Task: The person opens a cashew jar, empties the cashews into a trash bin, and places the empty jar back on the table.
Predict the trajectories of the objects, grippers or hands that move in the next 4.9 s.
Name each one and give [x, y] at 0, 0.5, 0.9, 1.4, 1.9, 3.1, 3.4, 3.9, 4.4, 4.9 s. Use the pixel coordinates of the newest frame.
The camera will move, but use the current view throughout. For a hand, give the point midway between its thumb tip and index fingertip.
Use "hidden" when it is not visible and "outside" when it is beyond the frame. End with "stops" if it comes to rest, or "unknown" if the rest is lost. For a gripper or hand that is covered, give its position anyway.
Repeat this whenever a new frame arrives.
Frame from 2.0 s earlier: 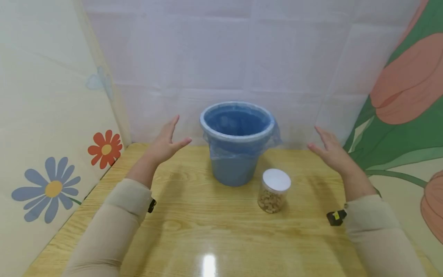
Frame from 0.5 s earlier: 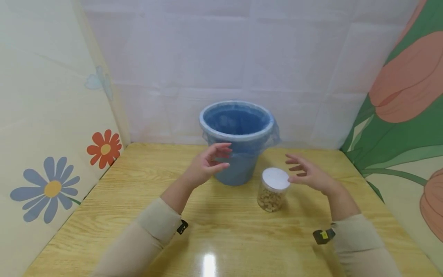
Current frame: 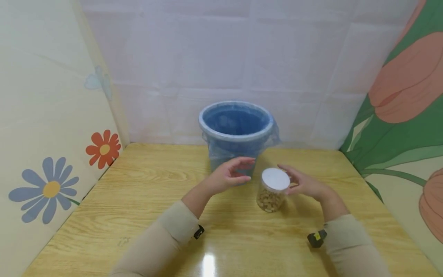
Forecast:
clear plastic jar of cashews: [272, 193] [272, 193] [272, 193] [271, 195] [269, 195] [267, 186] [267, 184] [267, 179] [263, 178] [261, 177]
white round jar lid: [276, 179] [276, 179] [276, 179] [274, 182] [273, 182] [269, 169] [270, 168] [268, 162] [263, 160] [260, 160]
left hand: [245, 170] [260, 177] [260, 174] [262, 180] [264, 183] [261, 171] [261, 170] [260, 164] [255, 162] [248, 162]
right hand: [273, 178] [269, 184] [269, 190] [268, 192] [266, 191] [264, 176] [263, 178] [260, 177] [255, 174] [252, 174]

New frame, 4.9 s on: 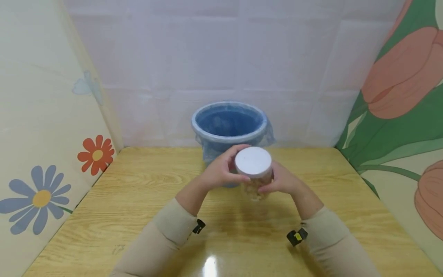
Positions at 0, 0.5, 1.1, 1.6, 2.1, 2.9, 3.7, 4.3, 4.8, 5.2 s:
clear plastic jar of cashews: [255, 178] [254, 183] [254, 180] [255, 179] [255, 173] [256, 179] [252, 174] [248, 162] [250, 160] [254, 162]
white round jar lid: [253, 161] [248, 165] [249, 164] [250, 163] [251, 158] [251, 160] [246, 156] [244, 145] [246, 143] [254, 145]
left hand: [242, 163] [241, 166] [244, 166] [246, 165] [245, 160] [237, 154] [238, 154] [238, 144] [238, 142] [230, 144]
right hand: [247, 175] [245, 179] [245, 178] [245, 177] [245, 171] [247, 175] [241, 170] [238, 156] [241, 156] [245, 159]

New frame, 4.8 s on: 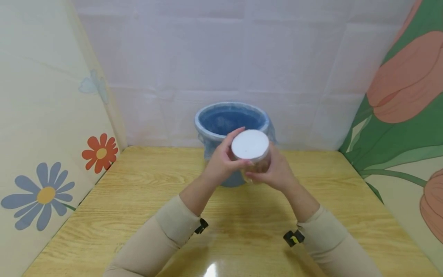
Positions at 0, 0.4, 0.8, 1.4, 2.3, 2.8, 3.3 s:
clear plastic jar of cashews: [253, 162] [257, 164] [255, 173] [252, 178] [250, 163] [253, 165] [251, 175]
white round jar lid: [250, 145] [258, 146] [253, 154] [247, 158] [247, 144] [252, 146] [249, 156]
left hand: [242, 144] [234, 145] [234, 150] [237, 154] [237, 142] [231, 144] [230, 146]
right hand: [245, 157] [249, 160] [247, 168] [243, 172] [240, 158] [243, 162] [243, 169]

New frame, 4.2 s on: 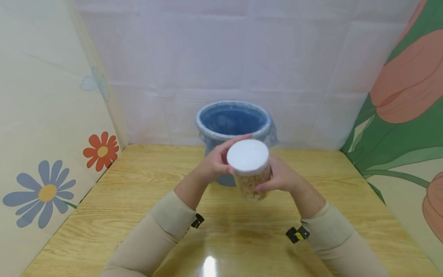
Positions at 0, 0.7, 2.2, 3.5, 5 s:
clear plastic jar of cashews: [251, 175] [252, 167] [252, 173] [252, 164] [253, 170]
white round jar lid: [248, 155] [249, 148] [247, 156] [248, 146] [249, 152]
right hand: [243, 171] [241, 162] [242, 170] [242, 159] [242, 169]

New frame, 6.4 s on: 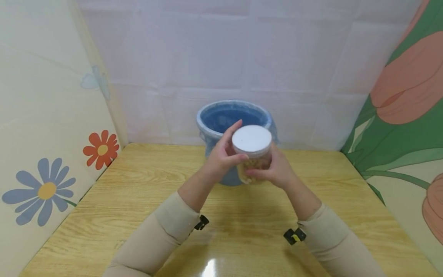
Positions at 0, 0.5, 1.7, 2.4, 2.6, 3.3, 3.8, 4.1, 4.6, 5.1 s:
clear plastic jar of cashews: [253, 159] [256, 165] [253, 165] [253, 164] [253, 163] [255, 162] [260, 155] [264, 152] [275, 146] [278, 144]
white round jar lid: [251, 139] [256, 144] [251, 145] [249, 144] [248, 144] [237, 141] [208, 137] [193, 136] [188, 147] [194, 161]
left hand: [236, 136] [236, 139] [240, 143] [239, 143] [239, 143] [227, 140] [199, 137] [183, 137] [179, 148] [186, 161]
right hand: [243, 155] [247, 161] [243, 161] [243, 158] [243, 159] [243, 160] [250, 156] [255, 153] [265, 147] [268, 144]

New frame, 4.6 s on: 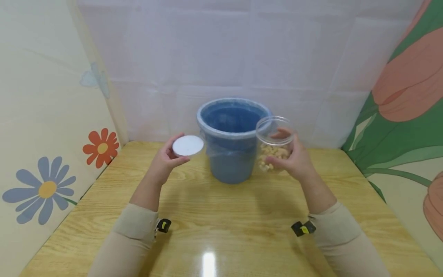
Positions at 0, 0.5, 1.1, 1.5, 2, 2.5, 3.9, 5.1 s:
clear plastic jar of cashews: [275, 145] [278, 142] [279, 142] [279, 142] [279, 141] [280, 140] [282, 138] [283, 138]
white round jar lid: [188, 145] [194, 159] [207, 176] [213, 186] [214, 193] [214, 197] stops
left hand: [179, 146] [186, 159] [200, 175] [207, 184] [205, 194] [203, 196] [194, 156] [190, 114]
right hand: [265, 145] [269, 142] [270, 142] [270, 141] [271, 140] [271, 140] [273, 137] [273, 137]

